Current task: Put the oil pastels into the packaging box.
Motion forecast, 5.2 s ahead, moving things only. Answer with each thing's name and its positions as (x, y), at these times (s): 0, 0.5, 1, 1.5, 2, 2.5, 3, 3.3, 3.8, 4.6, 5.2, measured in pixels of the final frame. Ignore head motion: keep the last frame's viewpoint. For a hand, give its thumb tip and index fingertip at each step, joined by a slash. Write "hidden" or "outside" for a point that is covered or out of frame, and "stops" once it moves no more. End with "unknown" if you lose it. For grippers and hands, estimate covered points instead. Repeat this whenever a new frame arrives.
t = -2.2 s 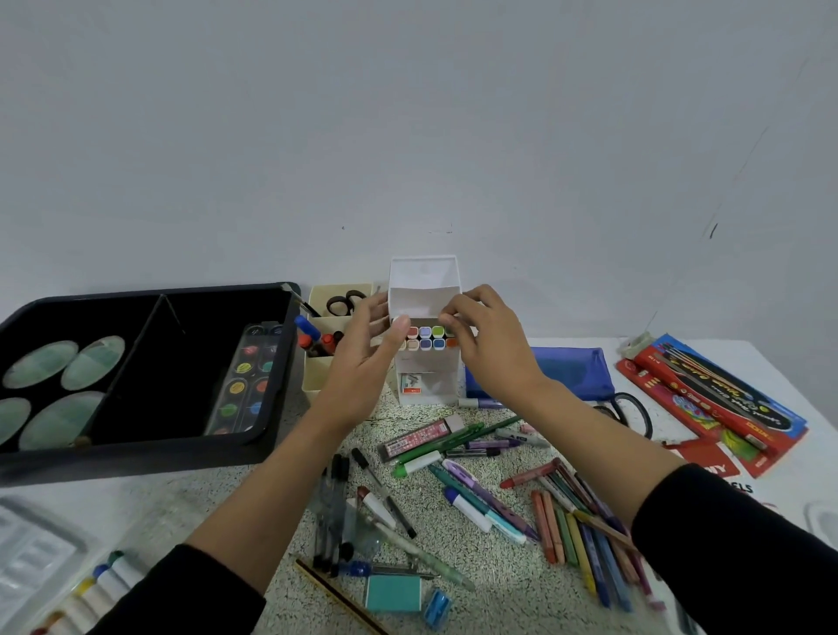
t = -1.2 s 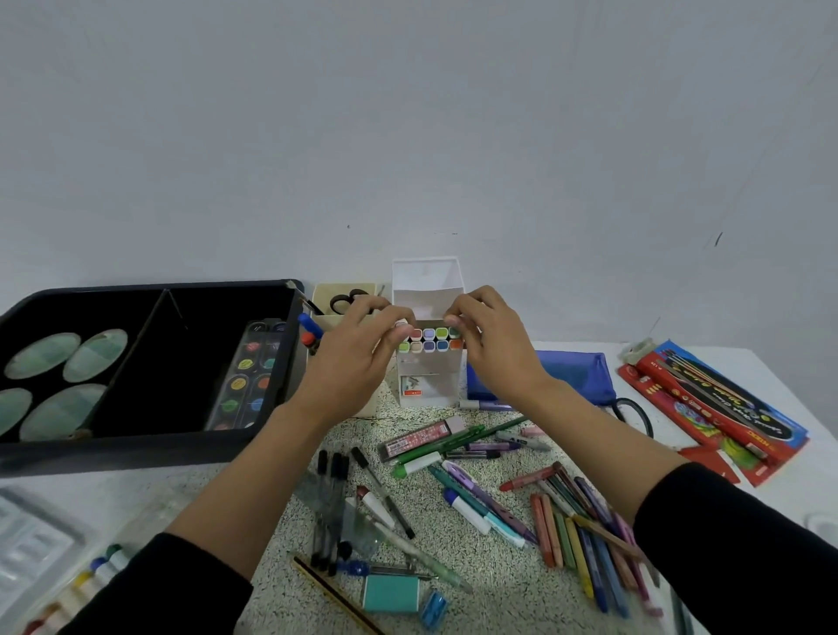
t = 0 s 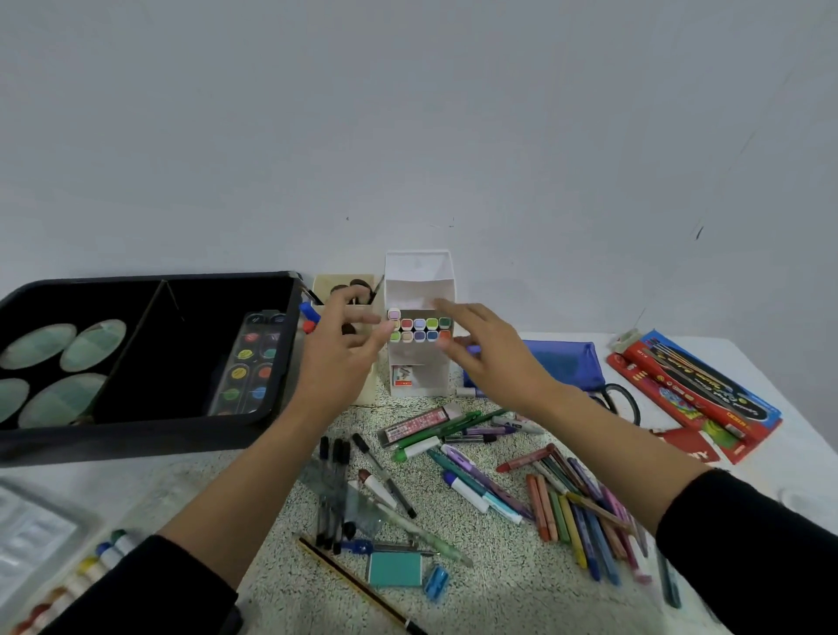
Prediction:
white marker with green cap: (416, 449) (421, 448) (402, 460) (388, 463) (359, 443) (271, 473) (180, 504) (124, 523) (193, 519) (206, 530) (206, 530)
white marker with blue cap: (465, 492) (465, 492) (471, 476) (464, 477) (418, 444) (242, 487) (137, 510) (152, 511) (205, 510) (201, 532) (203, 529)
white marker with brown cap: (377, 488) (377, 488) (377, 488) (377, 488) (377, 488) (377, 488) (377, 488) (377, 488) (377, 488) (377, 488) (331, 483)
left hand: (393, 321)/(373, 293) (420, 457)/(426, 430) (398, 461)/(404, 452) (382, 463)/(390, 453) (354, 441)/(361, 440) (132, 502)/(120, 544) (138, 486)/(120, 511) (139, 518)/(139, 505) (198, 527)/(201, 501) (198, 543)/(205, 506) (198, 536)/(207, 504)
right hand: (440, 335)/(430, 302) (466, 495)/(466, 477) (471, 483)/(480, 485) (454, 484)/(450, 469) (415, 454)/(418, 451) (249, 495)/(245, 479) (142, 506)/(143, 496) (160, 510)/(157, 510) (215, 513)/(218, 518) (211, 522)/(205, 529) (310, 471)/(307, 473)

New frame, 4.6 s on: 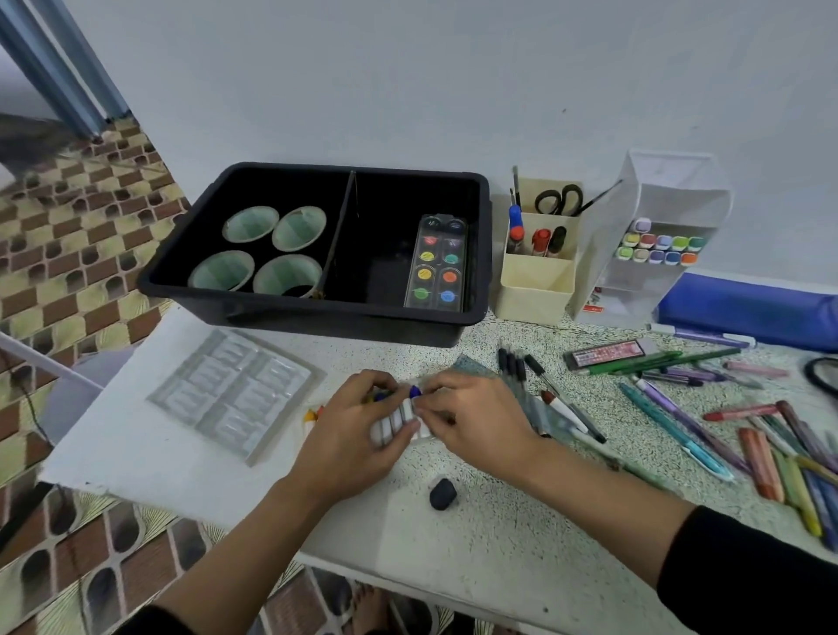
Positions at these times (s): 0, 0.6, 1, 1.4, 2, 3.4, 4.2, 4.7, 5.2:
white marker with brown cap: (564, 411) (523, 396) (494, 386) (464, 375) (433, 412) (441, 411) hidden hidden (437, 400)
clear plastic ruler: (517, 395) (517, 395) (517, 395) hidden hidden hidden (522, 391) (582, 369) (733, 360)
left hand: (414, 421)/(408, 390) (412, 415)/(409, 389) (420, 412)/(412, 387) (422, 416)/(409, 387) (412, 414)/(405, 388) (426, 407)/(425, 384) (510, 430)/(517, 416) (534, 414)/(527, 414) (667, 369)/(669, 366)
right hand: (421, 406)/(412, 410) (512, 379)/(507, 380) (549, 396)/(559, 412) (463, 380)/(460, 377) (423, 405)/(427, 403) (437, 400)/(437, 392) (536, 417)/(535, 388) (605, 393)/(604, 390) (751, 398)/(757, 392)

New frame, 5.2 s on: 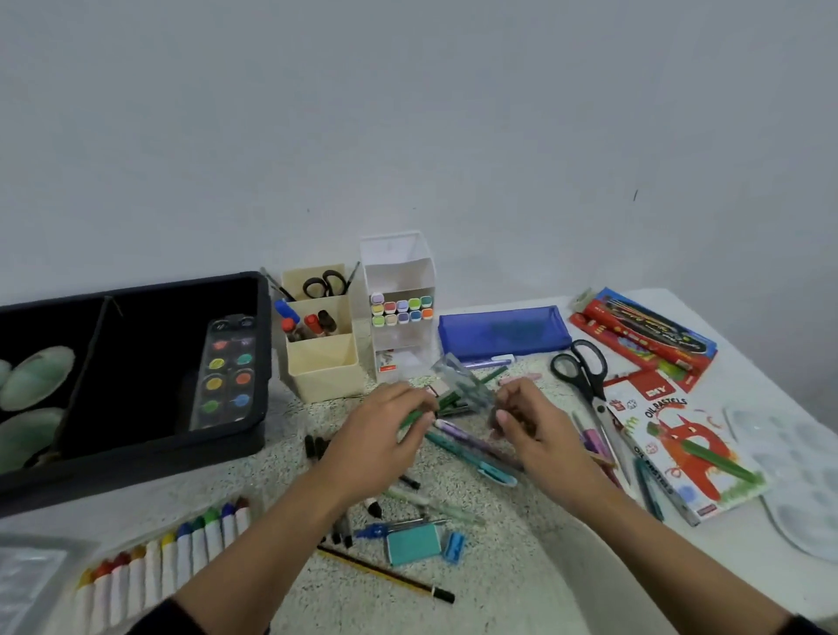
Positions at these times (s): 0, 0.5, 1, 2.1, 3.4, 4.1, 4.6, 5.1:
clear plastic ruler: (471, 389) (543, 337) (580, 373) (458, 360) hidden hidden hidden hidden
blue mesh pencil pouch: (504, 333) (504, 333) (512, 330) (452, 405) (258, 450) (259, 462) (254, 462) (260, 468)
pale green pen: (435, 504) (435, 504) (435, 504) (435, 504) (399, 491) (257, 484) (266, 458) (265, 463)
blue drawing compass: (393, 528) (393, 528) (393, 528) (393, 528) (393, 528) (393, 528) (396, 523) (383, 509)
left hand: (434, 412)/(440, 406) (476, 366)/(485, 348) (499, 360)/(499, 352) (414, 361)/(438, 369) (177, 495)/(216, 430) (192, 514)/(222, 444) (182, 515)/(212, 447) (194, 511)/(224, 442)
right hand: (499, 413)/(496, 409) (562, 356)/(558, 343) (572, 354)/(577, 352) (494, 379)/(472, 359) (395, 495)/(405, 486) (285, 452)/(271, 449) (380, 541)/(392, 533) (379, 508)/(379, 509)

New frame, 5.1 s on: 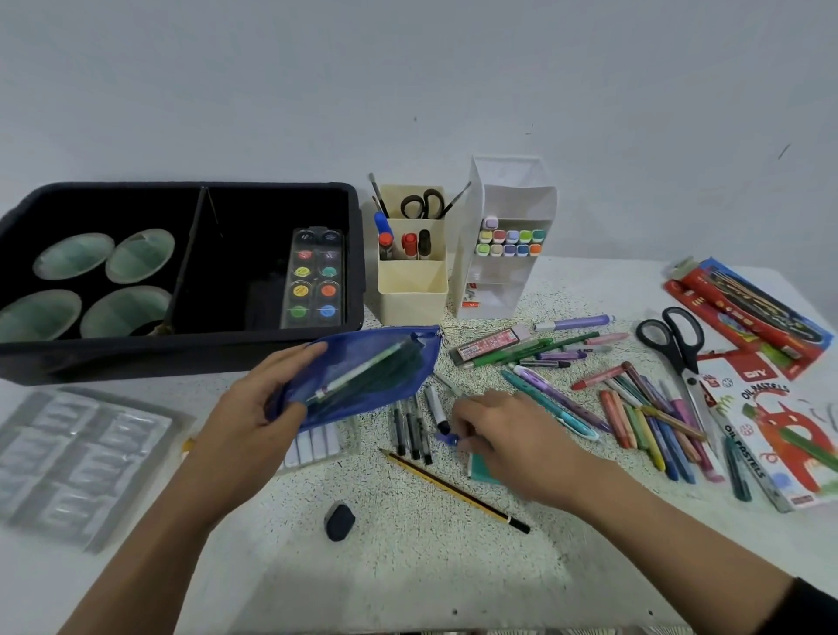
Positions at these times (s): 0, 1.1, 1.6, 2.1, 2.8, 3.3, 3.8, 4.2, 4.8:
blue mesh pencil pouch: (359, 374) (397, 379) (409, 378) (395, 361) (449, 345) (450, 345) (456, 353) (455, 342) (460, 377)
pale green pen: (360, 371) (397, 378) (409, 381) (392, 366) (458, 342) (449, 352) hidden hidden hidden
blue drawing compass: (452, 439) (392, 389) (407, 388) hidden hidden hidden hidden hidden hidden
blue pencil sharpener: hidden (533, 476) (475, 383) (403, 378) (449, 363) (450, 366) (464, 373) (463, 361) hidden
purple pen: (560, 397) (560, 397) (560, 397) (560, 397) (534, 390) (532, 338) (452, 364) (450, 352) hidden
teal pen: (550, 405) (550, 405) (550, 405) (550, 405) (550, 405) (550, 405) (550, 405) (534, 372) (464, 385)
left hand: (294, 403)/(328, 343) (338, 405)/(365, 346) (356, 406)/(387, 347) (332, 391)/(362, 334) (387, 365)/(419, 311) (392, 370)/(425, 319) (394, 376)/(428, 323) (396, 362)/(427, 307) (413, 393)/(457, 338)
right hand: (461, 434)/(463, 435) (510, 499)/(531, 460) (469, 394)/(473, 375) (452, 379)/(445, 379) (536, 401)/(544, 391) (533, 339)/(518, 330) (555, 343)/(560, 364) (539, 398)/(541, 395) (494, 352)/(486, 355)

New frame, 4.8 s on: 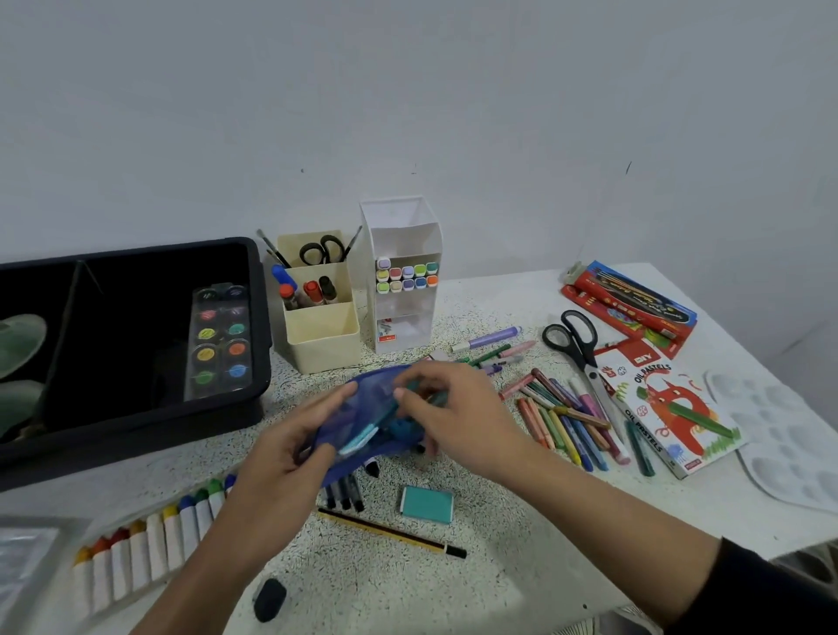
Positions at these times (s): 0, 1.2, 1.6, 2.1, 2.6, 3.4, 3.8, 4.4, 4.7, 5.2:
blue mesh pencil pouch: (369, 419) (490, 309) (482, 319) (483, 311) (496, 317) stops
purple and white marker: (487, 339) (487, 339) (487, 339) (487, 339) (497, 327) (447, 249) (440, 256) (400, 263) stops
left hand: (328, 444)/(361, 382) (461, 322)/(492, 304) (473, 330)/(492, 323) (492, 348)/(490, 324) (492, 329)/(494, 329) (383, 243)/(386, 221) (386, 255)/(368, 207) (389, 257)/(380, 218) stops
right hand: (400, 388)/(395, 391) (524, 313)/(526, 305) (519, 325)/(516, 321) (518, 319)/(516, 319) (523, 336)/(503, 322) (466, 244)/(463, 242) (450, 255)/(449, 252) (410, 267)/(393, 261) (402, 262)/(392, 258) (388, 264)/(405, 271)

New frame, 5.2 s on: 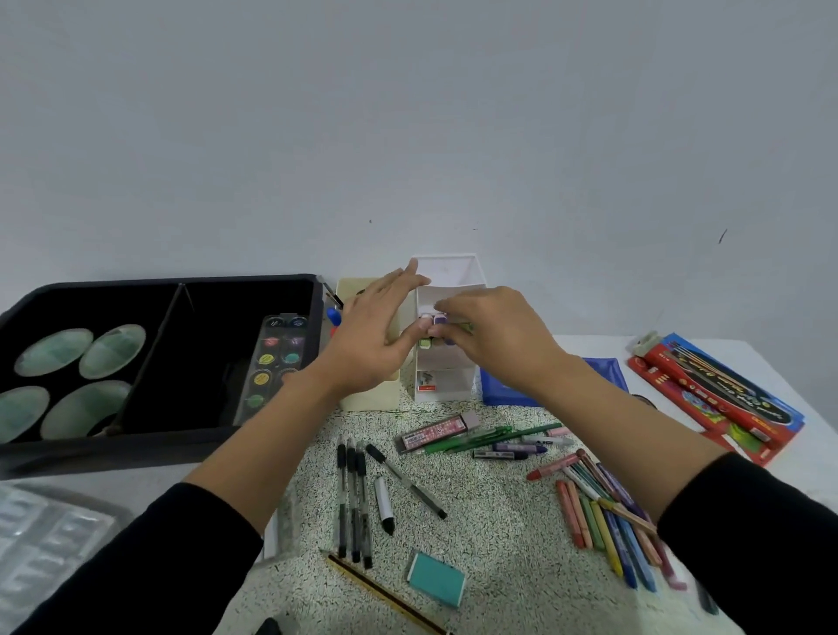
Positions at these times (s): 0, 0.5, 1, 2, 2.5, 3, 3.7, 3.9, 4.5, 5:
orange oil pastel: (570, 513) (570, 513) (570, 513) (539, 534) (434, 494) (151, 508) outside (62, 584) (76, 526) (74, 522)
peach oil pastel: (580, 513) (580, 513) (580, 513) (563, 518) (523, 508) (351, 487) (145, 533) (189, 524) (150, 520) (115, 511)
clear plastic pastel tray: (42, 547) (42, 547) (42, 547) (42, 547) (42, 547) (42, 547) (2, 574) (69, 582) (134, 565) (134, 565)
clear pack of white markers: (233, 546) (233, 546) (233, 546) (233, 546) (233, 546) (233, 546) (215, 544) (257, 529) (306, 513) (306, 513)
left hand: (431, 318)/(430, 280) (424, 319)/(414, 277) (546, 493)/(570, 482) (538, 536)/(532, 524) (440, 518)/(445, 486) (155, 525)/(155, 519) outside/(30, 551) (39, 601)/(87, 573) (78, 516)/(79, 521) (82, 510)/(75, 498)
right hand: (432, 323)/(448, 331) (443, 329)/(437, 305) (592, 460)/(588, 465) (574, 508)/(543, 505) (524, 504)/(523, 498) (352, 497)/(350, 493) (137, 541)/(151, 538) (183, 527)/(195, 519) (128, 514)/(139, 509) (97, 505)/(116, 485)

